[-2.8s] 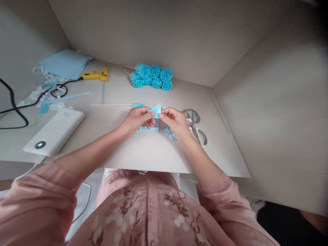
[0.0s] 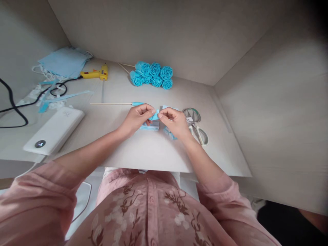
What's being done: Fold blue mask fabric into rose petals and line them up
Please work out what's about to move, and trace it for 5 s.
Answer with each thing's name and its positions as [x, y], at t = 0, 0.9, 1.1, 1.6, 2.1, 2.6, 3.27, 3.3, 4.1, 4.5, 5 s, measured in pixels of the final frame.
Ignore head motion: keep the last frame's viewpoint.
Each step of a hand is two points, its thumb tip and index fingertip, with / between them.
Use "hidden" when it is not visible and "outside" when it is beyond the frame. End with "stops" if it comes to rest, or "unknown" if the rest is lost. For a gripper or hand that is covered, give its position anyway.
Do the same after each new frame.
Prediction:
left hand: [158, 110]/[154, 114] [160, 117]/[155, 118] [158, 117]/[154, 117] [158, 117]/[154, 117] [159, 117]/[154, 118] [159, 119]/[154, 119] [160, 121]/[154, 123] [160, 121]/[154, 123] [157, 116]/[154, 119] [159, 122]/[155, 123] [160, 118]/[153, 119]
right hand: [158, 115]/[159, 118] [158, 114]/[160, 118] [168, 106]/[166, 110] [195, 119]/[192, 118] [195, 115]/[193, 115] [177, 114]/[173, 115] [165, 119]/[160, 117] [165, 119]/[159, 117] [160, 124]/[154, 118] [160, 120]/[157, 109] [161, 117]/[161, 104]

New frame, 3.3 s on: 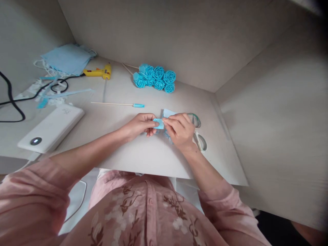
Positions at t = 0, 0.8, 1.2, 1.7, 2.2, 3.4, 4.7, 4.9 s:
small blue fabric petal: [159, 124] [155, 118] [157, 123] [160, 116] [157, 114] [160, 115] [161, 119] [161, 121]
left hand: [161, 125]/[155, 126] [158, 120]/[155, 122] [159, 126]/[156, 126] [161, 121]/[154, 122] [159, 118]/[153, 119] [162, 120]/[154, 124] [162, 123]/[155, 129] [162, 122]/[155, 129]
right hand: [166, 123]/[160, 121] [160, 127]/[155, 121] [161, 123]/[158, 113] [162, 121]/[163, 107] [175, 113]/[174, 103] [195, 119]/[192, 119] [171, 121]/[165, 119] [172, 122]/[165, 120]

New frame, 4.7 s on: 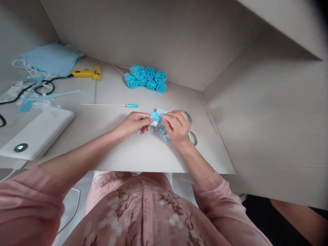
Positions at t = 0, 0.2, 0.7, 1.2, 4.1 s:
small blue fabric petal: [155, 118] [155, 119] [155, 118] [150, 116] [139, 105]
left hand: [157, 121]/[150, 127] [156, 121]/[150, 128] [157, 120]/[151, 126] [152, 115]/[148, 121] unknown
right hand: [164, 119]/[158, 118] [165, 120]/[159, 119] [162, 121]/[156, 119] [158, 124]/[151, 117] [169, 113]/[164, 108]

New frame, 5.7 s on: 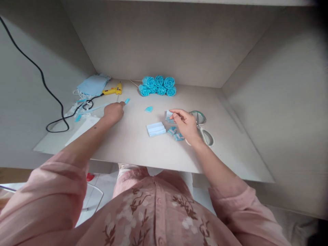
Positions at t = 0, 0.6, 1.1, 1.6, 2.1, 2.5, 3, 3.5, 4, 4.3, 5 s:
blue and white mask fabric piece: [156, 128] [156, 128] [156, 128] [156, 128] [156, 128] [156, 128] [156, 129] [155, 129] [155, 126] [157, 122] [153, 115]
left hand: [121, 109]/[124, 106] [117, 96]/[114, 96] [121, 90]/[115, 85] [149, 99]/[151, 90] [148, 111]/[150, 107] [152, 115]/[155, 112] [154, 115]/[157, 114] [154, 114]/[157, 115] [159, 119]/[161, 118] [158, 122]/[156, 123] [156, 114]/[156, 117]
right hand: [174, 114]/[169, 112] [173, 116]/[167, 114] [169, 120]/[164, 118] [165, 123]/[164, 125] [160, 124]/[158, 122] [158, 128]/[159, 126] [161, 125]/[160, 128] [161, 125]/[161, 126] [161, 120]/[160, 122] [163, 118]/[162, 121] [166, 114]/[162, 110]

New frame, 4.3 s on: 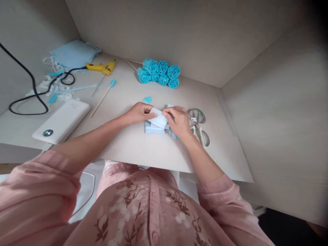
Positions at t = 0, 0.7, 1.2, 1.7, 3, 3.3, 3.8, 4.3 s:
blue and white mask fabric piece: [158, 118] [157, 109] [158, 107] [159, 108] [157, 102] [158, 104] stops
left hand: [159, 116]/[155, 118] [159, 108]/[157, 111] [160, 106]/[156, 113] [162, 114]/[163, 104] [158, 103]/[154, 110] [159, 106]/[154, 113] [160, 108]/[155, 116] [162, 112]/[155, 119]
right hand: [164, 112]/[162, 115] [171, 110]/[166, 103] [165, 113]/[163, 113] [165, 111]/[164, 114] [170, 112]/[171, 94] [164, 116]/[157, 105] [162, 115]/[159, 115] [164, 112]/[165, 112]

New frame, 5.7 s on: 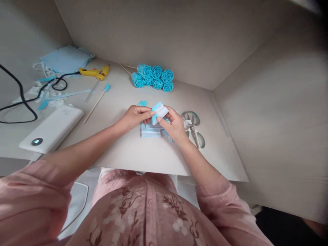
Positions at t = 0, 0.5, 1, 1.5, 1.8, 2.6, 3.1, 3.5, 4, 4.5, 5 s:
blue and white mask fabric piece: [159, 112] [158, 120] [154, 120] [153, 120] [154, 119] [161, 114] [159, 113] [157, 110] stops
left hand: [157, 113]/[151, 120] [159, 120]/[151, 126] [155, 114]/[151, 121] [157, 114]/[153, 119] [156, 113]/[154, 115] [157, 116]/[154, 118] [157, 116]/[152, 122] [157, 114]/[151, 120] [156, 114]/[152, 117] [157, 114]/[153, 119] [159, 117]/[153, 121]
right hand: [157, 118]/[158, 109] [161, 114]/[161, 113] [160, 117]/[157, 116] [159, 118]/[155, 117] [161, 116]/[156, 110] [161, 115]/[163, 121] [162, 113]/[162, 113] [159, 116]/[160, 115] [158, 116]/[159, 117] [160, 116]/[162, 119] [161, 116]/[162, 119]

